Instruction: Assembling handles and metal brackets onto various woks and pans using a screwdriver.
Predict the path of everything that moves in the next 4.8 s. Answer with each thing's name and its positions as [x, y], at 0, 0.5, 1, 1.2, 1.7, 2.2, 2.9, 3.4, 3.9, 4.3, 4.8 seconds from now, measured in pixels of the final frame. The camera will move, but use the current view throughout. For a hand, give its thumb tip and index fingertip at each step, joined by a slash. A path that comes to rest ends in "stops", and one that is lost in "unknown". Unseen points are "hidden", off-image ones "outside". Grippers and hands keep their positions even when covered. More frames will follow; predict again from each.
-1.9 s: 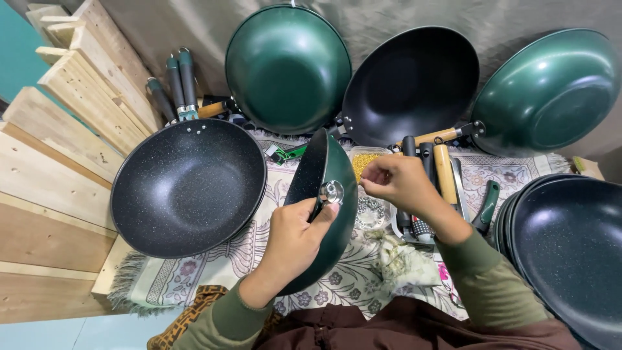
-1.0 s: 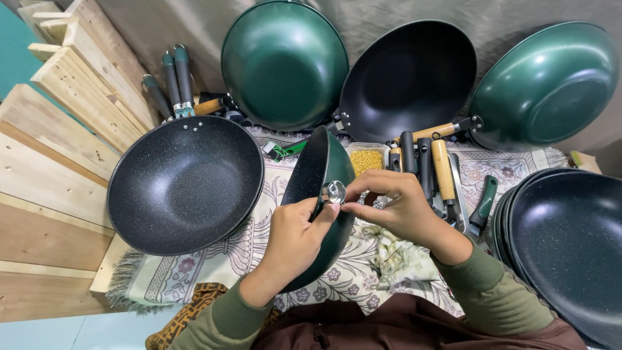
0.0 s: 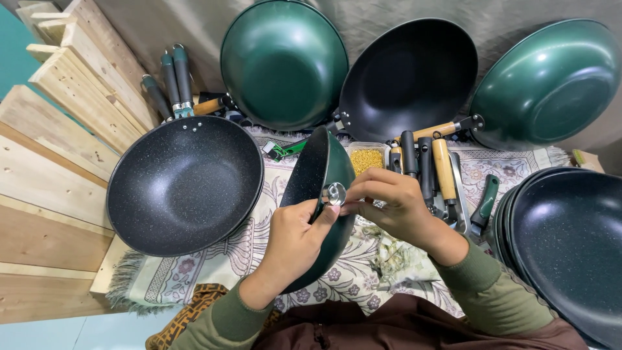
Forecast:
left hand: [336, 199]/[325, 238] [338, 201]/[325, 241] [338, 200]/[324, 241] [336, 200]/[324, 240] [337, 200]/[322, 239] [336, 199]/[323, 239] [338, 202]/[327, 240] [341, 220]/[336, 224] stops
right hand: [342, 203]/[343, 201] [348, 202]/[353, 203] [342, 212]/[351, 205] [350, 216]/[351, 198] [347, 220]/[352, 209] [347, 213]/[350, 207] [349, 203]/[348, 205] [339, 209]/[347, 207] [345, 201]/[340, 202] [347, 198]/[345, 201] [339, 207]/[345, 200]

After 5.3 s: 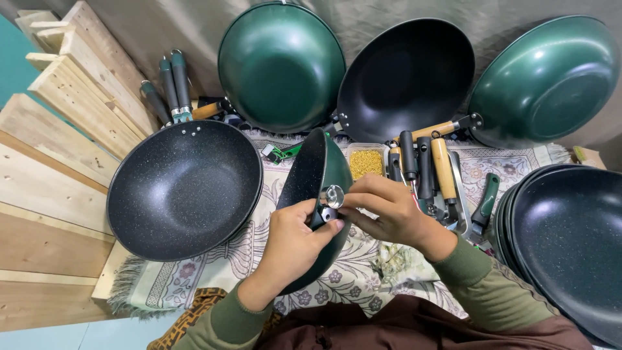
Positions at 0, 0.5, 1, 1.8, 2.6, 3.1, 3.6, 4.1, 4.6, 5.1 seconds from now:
green wok with speckled black interior: [313, 200] [310, 198] [310, 197] [309, 199] [308, 203] [304, 202] [305, 204] [306, 211] [307, 214] [309, 217]
shiny metal handle bracket: [332, 197] [330, 194] [329, 193] [332, 194] [336, 198] [339, 198] [336, 195] [352, 210] stops
left hand: [338, 224]/[332, 222] [340, 220]/[335, 212] [339, 219]/[334, 205] [343, 223]/[336, 201] [343, 226]/[342, 206] [342, 226]/[342, 207] [340, 224]/[335, 201] [351, 237]/[351, 220] [349, 239]/[345, 222] [339, 226]/[323, 238]
right hand: [343, 203]/[340, 202] [342, 201]/[334, 197] [341, 198]/[335, 197] [346, 194]/[336, 203] [347, 199]/[343, 212] [349, 201]/[343, 200] [345, 199]/[342, 197] [349, 198]/[341, 177] [350, 186]/[337, 198] [370, 199]/[347, 202]

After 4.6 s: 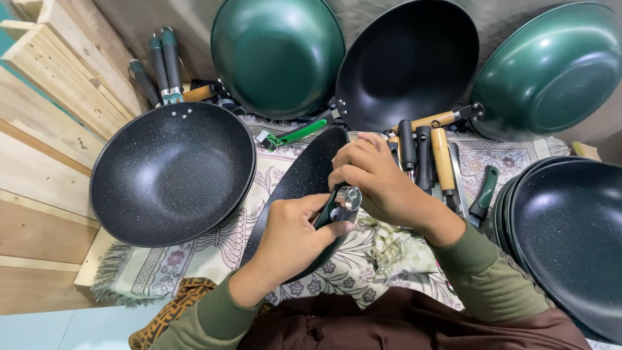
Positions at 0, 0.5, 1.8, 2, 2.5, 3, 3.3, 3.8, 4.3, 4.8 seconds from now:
left hand: [344, 226]/[340, 209] [334, 212]/[318, 224] [345, 205]/[329, 224] [339, 200]/[326, 220] [338, 197]/[326, 218] [338, 196]/[326, 218] [338, 196]/[326, 218] [338, 197]/[326, 217] [335, 200]/[323, 218] [336, 219]/[327, 223]
right hand: [347, 171]/[332, 183] [367, 185]/[343, 187] [346, 190]/[346, 179] [348, 156]/[351, 136] [365, 189]/[364, 187] [358, 190]/[361, 192] [358, 190]/[361, 192] [360, 191]/[362, 193] [361, 162]/[370, 156] [332, 168]/[329, 161]

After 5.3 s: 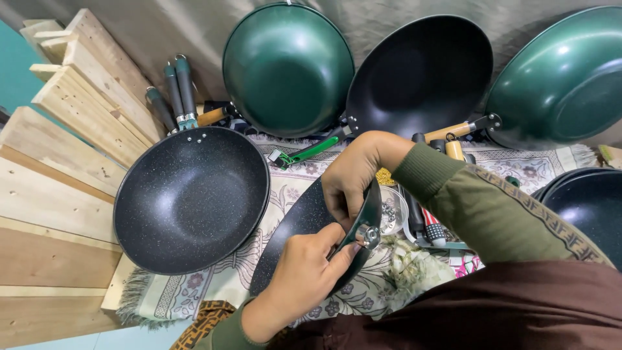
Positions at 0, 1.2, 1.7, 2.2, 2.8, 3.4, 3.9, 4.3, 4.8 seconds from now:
green wok with speckled black interior: [314, 229] [315, 232] [319, 225] [317, 224] [322, 221] [321, 217] [317, 218] stops
shiny metal handle bracket: [367, 236] [366, 236] [360, 229] [364, 227] [362, 223] [355, 215] stops
left hand: [353, 250]/[343, 253] [353, 249]/[351, 251] [350, 242]/[359, 230] [353, 240]/[363, 219] [354, 236]/[357, 215] [349, 227]/[354, 208] stops
right hand: [363, 222]/[354, 229] [358, 216]/[349, 226] [342, 208]/[350, 209] [358, 184]/[357, 190] [376, 215]/[373, 216] [371, 213]/[374, 213] [370, 201]/[376, 199] [359, 204]/[368, 201] [356, 204]/[357, 206]

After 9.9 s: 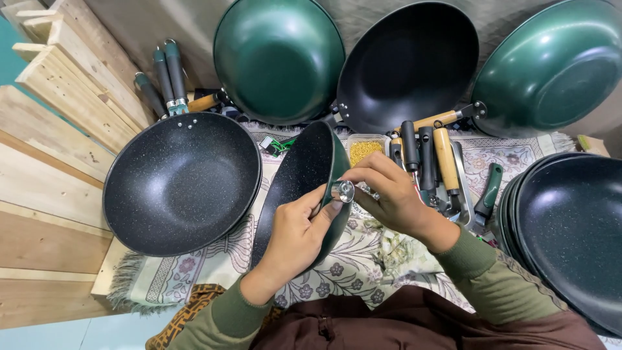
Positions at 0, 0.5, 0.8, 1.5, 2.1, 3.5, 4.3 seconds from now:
shiny metal handle bracket: [343, 192] [346, 193] [344, 192] [348, 193] [346, 193] [356, 188] [358, 182]
left hand: [338, 200]/[341, 184] [341, 202]/[345, 183] [339, 200]/[342, 182] [344, 201]/[347, 183] [342, 200]/[345, 181] [340, 217]/[341, 206] [317, 227]/[302, 245]
right hand: [345, 181]/[342, 177] [348, 180]/[346, 182] [344, 181]/[343, 177] [355, 176]/[345, 182] [347, 184]/[343, 177] [342, 185]/[339, 177] [374, 182]/[345, 177]

